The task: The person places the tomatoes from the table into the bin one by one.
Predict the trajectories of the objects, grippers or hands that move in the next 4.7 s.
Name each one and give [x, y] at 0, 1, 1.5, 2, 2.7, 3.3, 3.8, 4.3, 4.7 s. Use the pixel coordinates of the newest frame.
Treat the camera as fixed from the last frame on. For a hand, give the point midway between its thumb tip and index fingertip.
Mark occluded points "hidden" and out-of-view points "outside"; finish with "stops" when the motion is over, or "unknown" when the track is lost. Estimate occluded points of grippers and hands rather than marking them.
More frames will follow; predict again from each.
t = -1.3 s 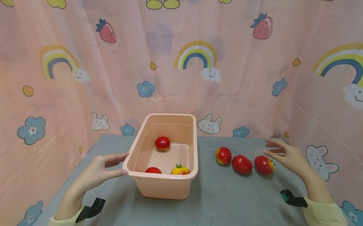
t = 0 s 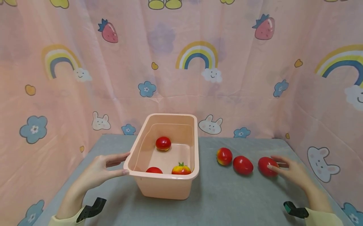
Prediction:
red and yellow tomato: [268, 166] [268, 167] [268, 167] [267, 165] [266, 161] [264, 161] [261, 160] [257, 160] [251, 160]
right hand: [273, 161] [272, 163] [273, 163] [272, 161] [271, 158] [269, 158] [266, 157] [261, 157] [256, 157]

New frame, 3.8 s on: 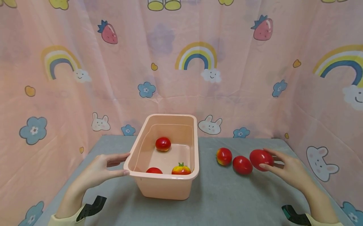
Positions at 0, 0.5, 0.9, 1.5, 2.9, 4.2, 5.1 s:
red and yellow tomato: [261, 159] [256, 160] [250, 160] [242, 156] [220, 144] [193, 136] [163, 158]
right hand: [266, 157] [261, 156] [255, 156] [246, 152] [225, 142] [198, 134] [206, 136]

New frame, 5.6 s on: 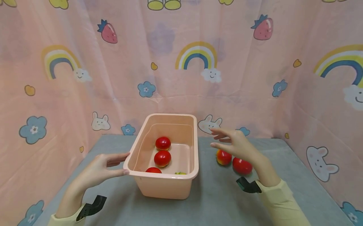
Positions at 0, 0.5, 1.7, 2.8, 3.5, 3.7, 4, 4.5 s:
right hand: [215, 138] [224, 140] [243, 148] [251, 157] [249, 162] stops

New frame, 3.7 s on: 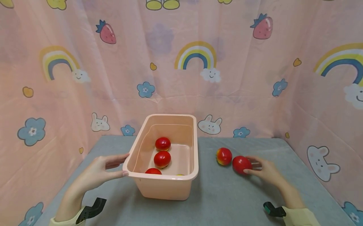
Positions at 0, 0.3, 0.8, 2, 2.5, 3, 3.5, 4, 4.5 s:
red and yellow tomato: [242, 165] [242, 165] [242, 165] [242, 164] [242, 162] [241, 160] [239, 158] [235, 155] [231, 153]
right hand: [248, 163] [248, 163] [249, 163] [250, 163] [249, 162] [247, 159] [245, 156] [242, 155] [238, 152]

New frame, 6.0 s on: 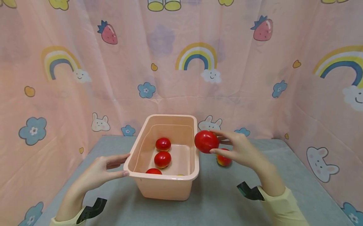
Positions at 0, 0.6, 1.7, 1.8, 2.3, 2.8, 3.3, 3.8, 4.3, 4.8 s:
red and yellow tomato: [206, 142] [193, 140] [171, 163] stops
right hand: [215, 142] [202, 140] [211, 142] [211, 142] [216, 145] [222, 147] [227, 150] [227, 151] [225, 152] [224, 152]

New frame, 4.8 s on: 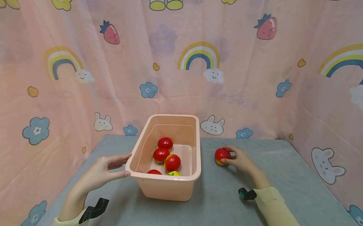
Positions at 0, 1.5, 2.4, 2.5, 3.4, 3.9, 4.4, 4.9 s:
red and yellow tomato: [222, 156] [226, 157] [228, 156] [228, 156] [228, 155] [226, 153] [223, 149] [218, 145]
right hand: [226, 153] [232, 153] [234, 153] [234, 153] [233, 153] [232, 150] [229, 146] [224, 142]

